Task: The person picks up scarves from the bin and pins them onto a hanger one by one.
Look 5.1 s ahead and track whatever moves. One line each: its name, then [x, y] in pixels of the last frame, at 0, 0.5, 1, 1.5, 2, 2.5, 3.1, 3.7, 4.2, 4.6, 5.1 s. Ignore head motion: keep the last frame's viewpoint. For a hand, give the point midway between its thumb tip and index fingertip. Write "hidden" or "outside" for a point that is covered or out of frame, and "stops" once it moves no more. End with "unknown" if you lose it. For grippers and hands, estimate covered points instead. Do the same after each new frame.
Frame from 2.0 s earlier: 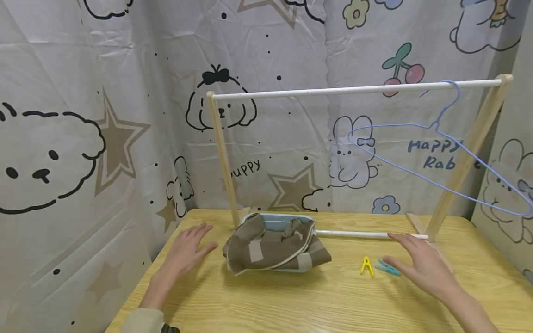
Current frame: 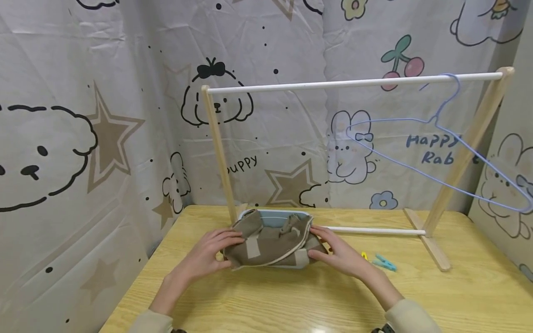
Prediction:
brown plaid scarf: [272, 242] [271, 242] [272, 242] [270, 243] [260, 239] [266, 245] [266, 244] [263, 243] [262, 244] [262, 241] [255, 220]
left hand: [241, 250] [240, 251] [245, 249] [240, 227] [224, 203] [243, 226] [253, 238] [274, 242] [270, 233] [261, 217] [239, 163]
right hand: [308, 237] [308, 237] [307, 238] [304, 237] [299, 239] [291, 242] [292, 245] [292, 245] stops

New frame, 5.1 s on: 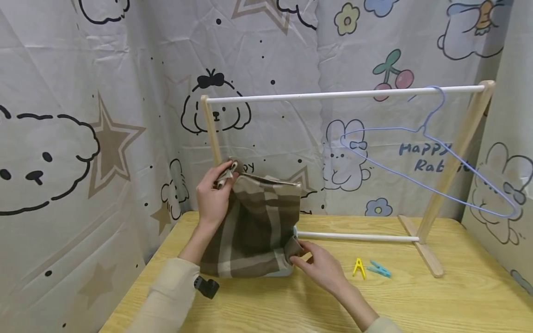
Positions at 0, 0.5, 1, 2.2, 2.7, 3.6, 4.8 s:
brown plaid scarf: [252, 225] [247, 207] [214, 169] [219, 183] [226, 192] [237, 207] [234, 213]
left hand: [236, 169] [212, 133] [186, 91] [195, 84] [196, 92] [211, 118] [211, 127]
right hand: [291, 247] [290, 251] [290, 249] [301, 241] [329, 224] [389, 196] [463, 174]

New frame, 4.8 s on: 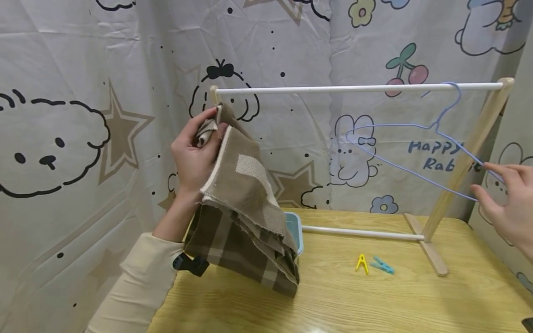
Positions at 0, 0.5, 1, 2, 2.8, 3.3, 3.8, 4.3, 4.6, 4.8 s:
brown plaid scarf: [242, 205] [242, 208] [243, 210] [253, 198] [286, 229] [292, 241] [303, 252] [301, 250] [307, 245] [302, 256]
blue wire hanger: [440, 154] [440, 154] [436, 156] [401, 162] [354, 181] [337, 183] [328, 192] [310, 204] [293, 220] [298, 214]
left hand: [222, 119] [223, 122] [224, 124] [238, 109] [292, 145] [312, 172] [327, 191] [317, 172] [302, 145] [302, 147]
right hand: [475, 174] [483, 174] [478, 173] [453, 183] [408, 203] [399, 210] [391, 221] [369, 241] [360, 253] [362, 246]

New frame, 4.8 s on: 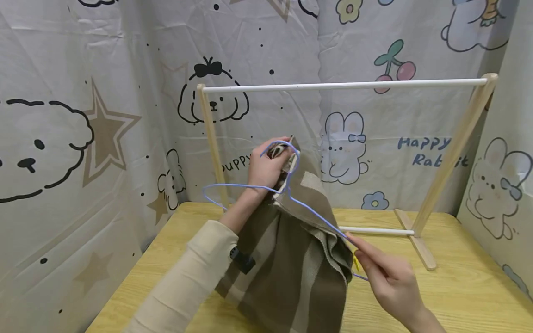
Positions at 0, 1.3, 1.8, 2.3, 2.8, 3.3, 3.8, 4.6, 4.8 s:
brown plaid scarf: [291, 254] [303, 257] [321, 273] [319, 267] [313, 270] stops
blue wire hanger: [285, 213] [282, 215] [306, 201] [313, 206] [316, 207] [315, 206] [307, 207] [313, 206] [312, 205]
left hand: [291, 145] [317, 210] [303, 234] [280, 211] [289, 230] [296, 222] [309, 234] [306, 236] [303, 233]
right hand: [348, 244] [346, 243] [370, 229] [377, 233] [387, 232] [383, 231] [373, 231] [380, 228] [380, 228]

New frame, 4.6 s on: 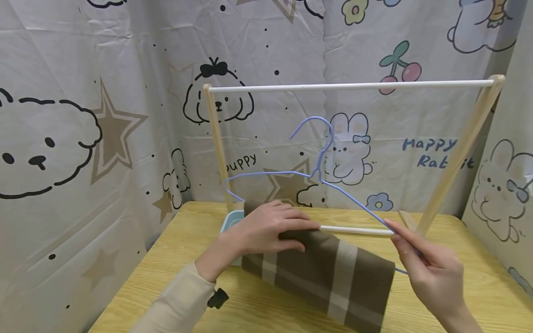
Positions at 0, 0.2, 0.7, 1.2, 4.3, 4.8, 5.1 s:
brown plaid scarf: [318, 268] [317, 267] [325, 259] [331, 260] hidden hidden hidden
blue wire hanger: [318, 205] [317, 205] [333, 199] [341, 199] hidden hidden hidden
left hand: [311, 236] [308, 232] [262, 195] [233, 190] [226, 177] [227, 177] [230, 171]
right hand: [386, 228] [386, 228] [405, 227] [414, 227] unknown

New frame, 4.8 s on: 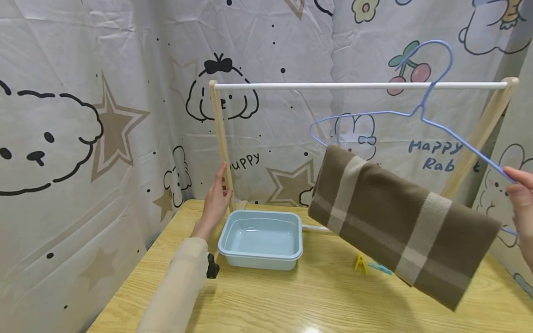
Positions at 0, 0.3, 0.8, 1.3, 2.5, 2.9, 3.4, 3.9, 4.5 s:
brown plaid scarf: hidden hidden [371, 229] [367, 247] [294, 205] [295, 210] [295, 216] stops
blue wire hanger: hidden hidden [380, 161] [366, 173] [293, 146] [292, 151] [293, 158] [295, 159] [297, 161]
left hand: [230, 177] [234, 170] [293, 161] [286, 158] [223, 160] [224, 166] [225, 169] [228, 171] [229, 171]

